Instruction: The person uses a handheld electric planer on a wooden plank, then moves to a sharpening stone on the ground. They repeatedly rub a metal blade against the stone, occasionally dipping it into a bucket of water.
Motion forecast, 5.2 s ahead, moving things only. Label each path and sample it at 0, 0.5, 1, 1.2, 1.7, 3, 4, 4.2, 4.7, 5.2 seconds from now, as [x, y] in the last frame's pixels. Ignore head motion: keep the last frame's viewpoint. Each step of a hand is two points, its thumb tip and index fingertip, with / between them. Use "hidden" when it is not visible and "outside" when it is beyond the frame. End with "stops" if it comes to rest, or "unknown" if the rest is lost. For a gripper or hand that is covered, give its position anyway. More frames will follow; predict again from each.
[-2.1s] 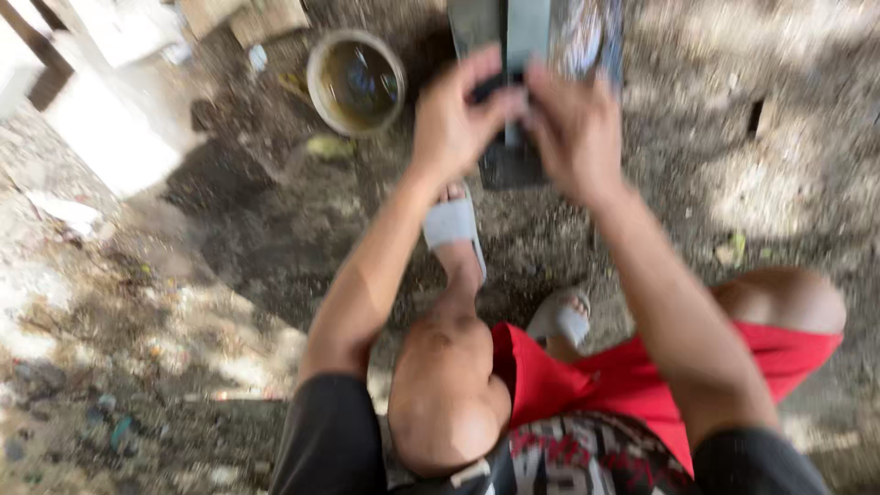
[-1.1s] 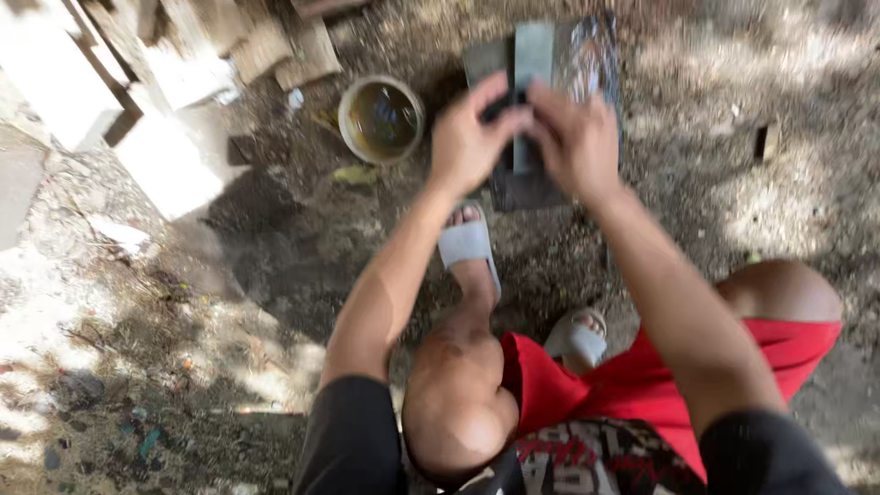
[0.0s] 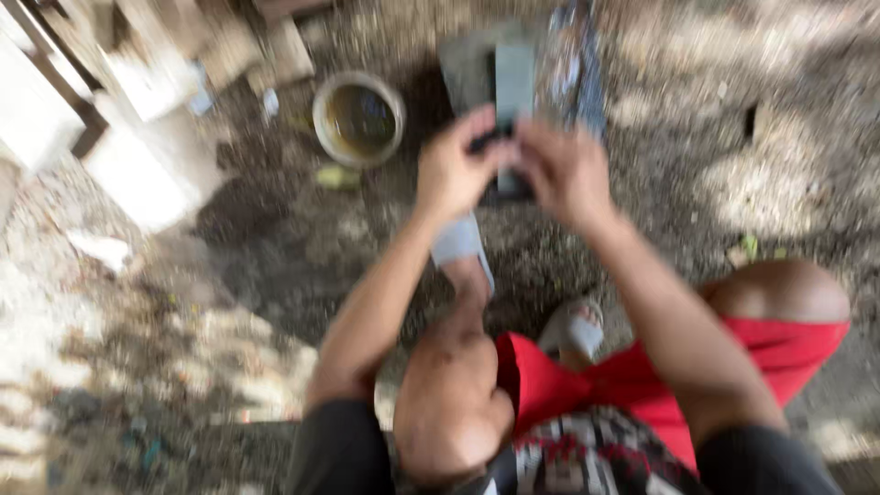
black sharpening holder with planer blade: [496, 139] [491, 85] [496, 143] [496, 128] [490, 99] [506, 171] [503, 101] [514, 179] [511, 149] [490, 100]
left hand: [516, 137]/[491, 96] [518, 135]/[494, 95] [516, 147]/[495, 106] [516, 148]/[497, 108] [509, 138]/[495, 103] [524, 158]/[498, 115] [524, 147]/[500, 107] [529, 168]/[507, 127] [530, 160]/[506, 121] [509, 139]/[496, 105]
right hand: [518, 144]/[520, 115] [523, 137]/[526, 108] [521, 153]/[525, 124] [521, 153]/[523, 126] [517, 149]/[521, 114] [524, 169]/[528, 135] [527, 150]/[530, 117] [526, 173]/[528, 141] [529, 165]/[531, 134] [513, 157]/[521, 116]

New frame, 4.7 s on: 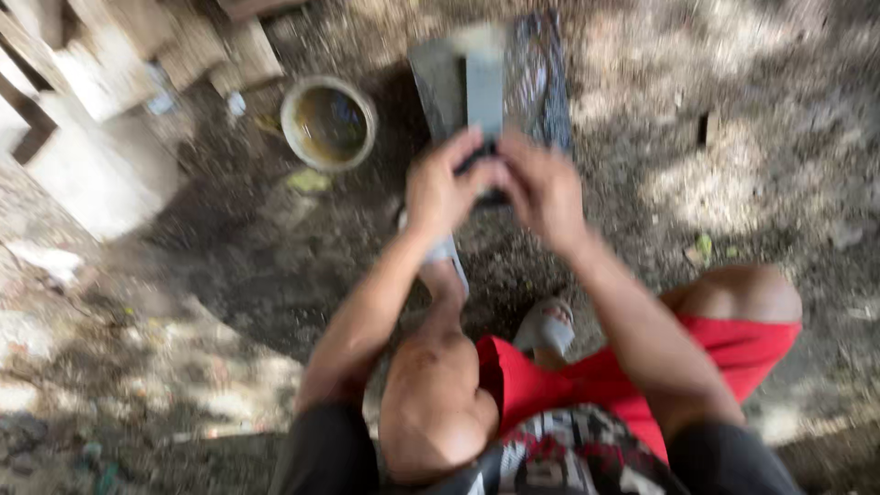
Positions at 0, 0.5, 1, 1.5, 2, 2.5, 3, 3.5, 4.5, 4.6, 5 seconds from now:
black sharpening holder with planer blade: [481, 155] [460, 108] [465, 169] [481, 188] [470, 142] [461, 111] [475, 178] [480, 187] [473, 145] [483, 205] [480, 209]
left hand: [499, 167]/[476, 128] [479, 146]/[466, 112] [477, 164]/[464, 131] [487, 171]/[473, 136] [488, 161]/[471, 122] [485, 150]/[469, 117] [493, 174]/[471, 132] [499, 183]/[479, 145] [494, 169]/[474, 133] [497, 193]/[480, 150] [490, 196]/[475, 154]
right hand: [499, 171]/[500, 141] [483, 163]/[490, 124] [483, 180]/[492, 140] [489, 178]/[498, 141] [490, 170]/[494, 141] [489, 162]/[494, 131] [496, 180]/[497, 150] [497, 179]/[499, 148] [497, 178]/[499, 149] [496, 201]/[499, 171] [491, 202]/[495, 171]

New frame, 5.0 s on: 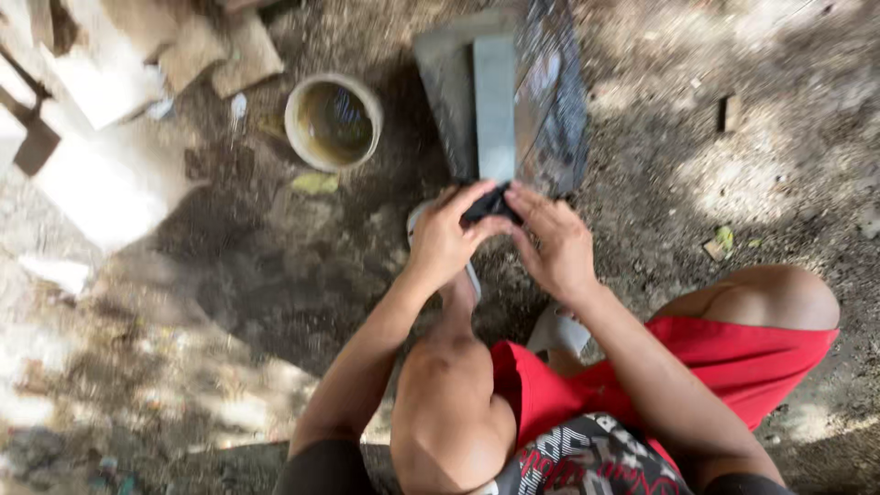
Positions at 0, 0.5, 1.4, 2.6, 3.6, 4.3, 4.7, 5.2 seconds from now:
black sharpening holder with planer blade: [492, 206] [486, 150] [479, 102] [477, 98] [506, 195] hidden hidden hidden
left hand: [503, 192]/[485, 149] [497, 168]/[484, 128] [496, 146]/[479, 110] [498, 144]/[480, 105] [491, 192]/[501, 159] [483, 151]/[491, 118] [484, 150]/[491, 117] [492, 167]/[499, 133]
right hand: [504, 198]/[507, 165] [498, 177]/[510, 144] [502, 154]/[508, 120] [501, 150]/[510, 118] [502, 187]/[509, 150] [495, 145]/[503, 112] [494, 148]/[500, 116] [496, 166]/[500, 129]

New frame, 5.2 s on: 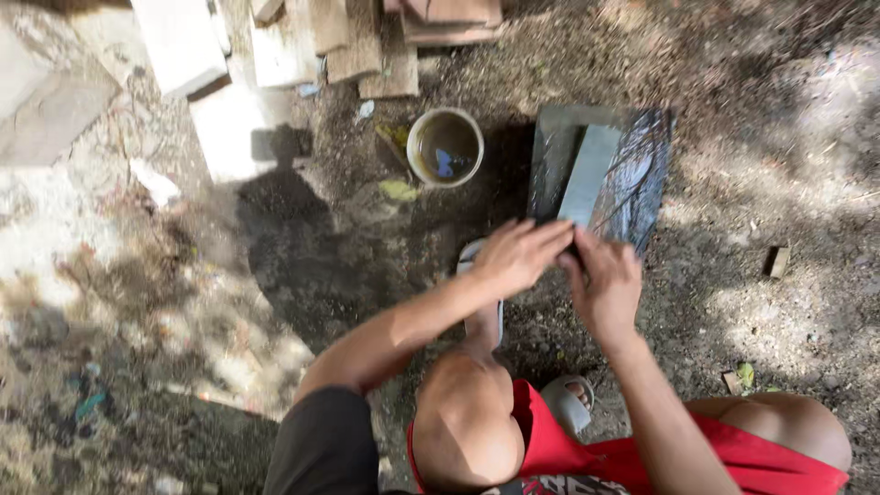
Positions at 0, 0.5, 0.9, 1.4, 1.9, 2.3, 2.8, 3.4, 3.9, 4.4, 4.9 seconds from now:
black sharpening holder with planer blade: hidden hidden hidden [587, 171] [582, 200] [578, 222] [573, 250] [594, 177] [583, 215] [572, 252] hidden
left hand: [560, 232]/[578, 207] [556, 230]/[570, 204] [550, 224]/[567, 201] [558, 202]/[574, 181] [560, 214]/[575, 190] [567, 215]/[581, 188] [564, 228]/[577, 210] [563, 207]/[579, 181] [561, 216]/[578, 193] [561, 238]/[574, 214] [560, 218]/[574, 198]
right hand: [568, 231]/[583, 203] [565, 227]/[581, 201] [566, 224]/[582, 196] [573, 199]/[588, 174] [571, 213]/[585, 188] [575, 213]/[589, 191] [572, 235]/[585, 211] [575, 207]/[588, 185] [572, 218]/[585, 195] [569, 226]/[585, 200] [569, 219]/[585, 193]

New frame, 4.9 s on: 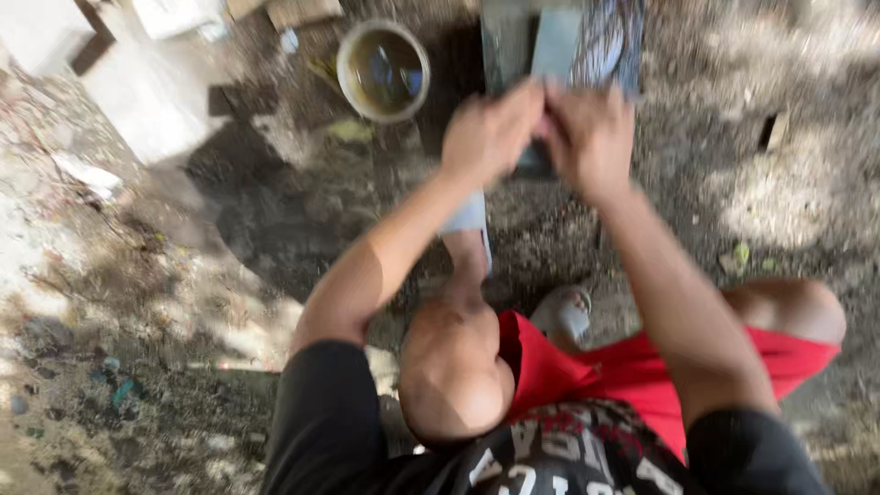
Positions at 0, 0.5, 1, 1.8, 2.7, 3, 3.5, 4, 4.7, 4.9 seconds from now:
black sharpening holder with planer blade: hidden hidden hidden [534, 179] [544, 167] [547, 164] hidden hidden [543, 94] [531, 152]
left hand: [529, 125]/[541, 98] [528, 110]/[541, 81] [523, 154]/[534, 127] [516, 158]/[528, 131] [536, 126]/[542, 91] [531, 140]/[543, 114] [527, 117]/[533, 95] [524, 113]/[531, 95] [533, 134]/[534, 71] [542, 155]/[528, 97]
right hand: [537, 124]/[550, 90] [537, 109]/[547, 85] [531, 147]/[540, 120] [526, 159]/[537, 121] [540, 124]/[552, 96] [538, 137]/[549, 106] [532, 122]/[545, 88] [527, 112]/[549, 66] [556, 129]/[569, 95] [549, 155]/[559, 125]

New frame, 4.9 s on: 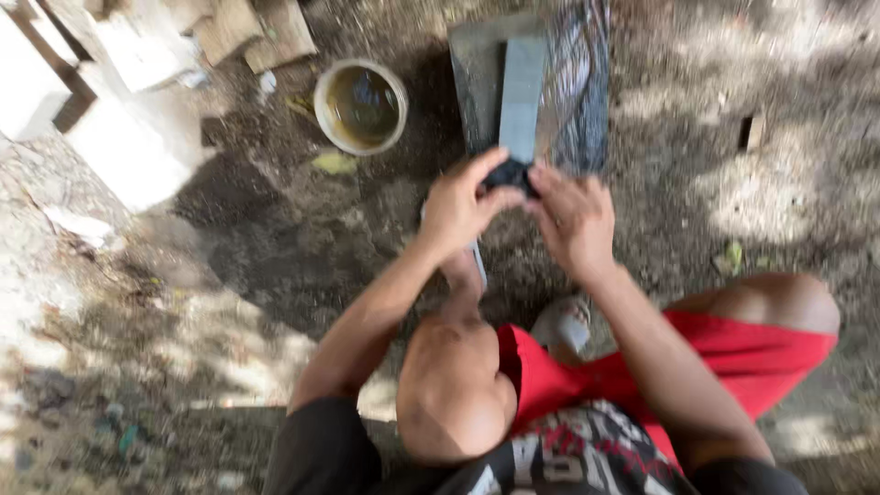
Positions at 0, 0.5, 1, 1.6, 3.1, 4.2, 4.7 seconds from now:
black sharpening holder with planer blade: [510, 176] [501, 123] [503, 137] [506, 155] [497, 178] [498, 167] [499, 167]
left hand: [521, 178]/[501, 123] [513, 138]/[495, 106] [510, 143]/[485, 119] [524, 154]/[501, 113] [520, 169]/[494, 123] [520, 156]/[496, 110] [519, 164]/[497, 119]
right hand: [528, 177]/[535, 148] [532, 168]/[529, 136] [522, 150]/[531, 127] [529, 168]/[531, 132] [516, 176]/[522, 134] stops

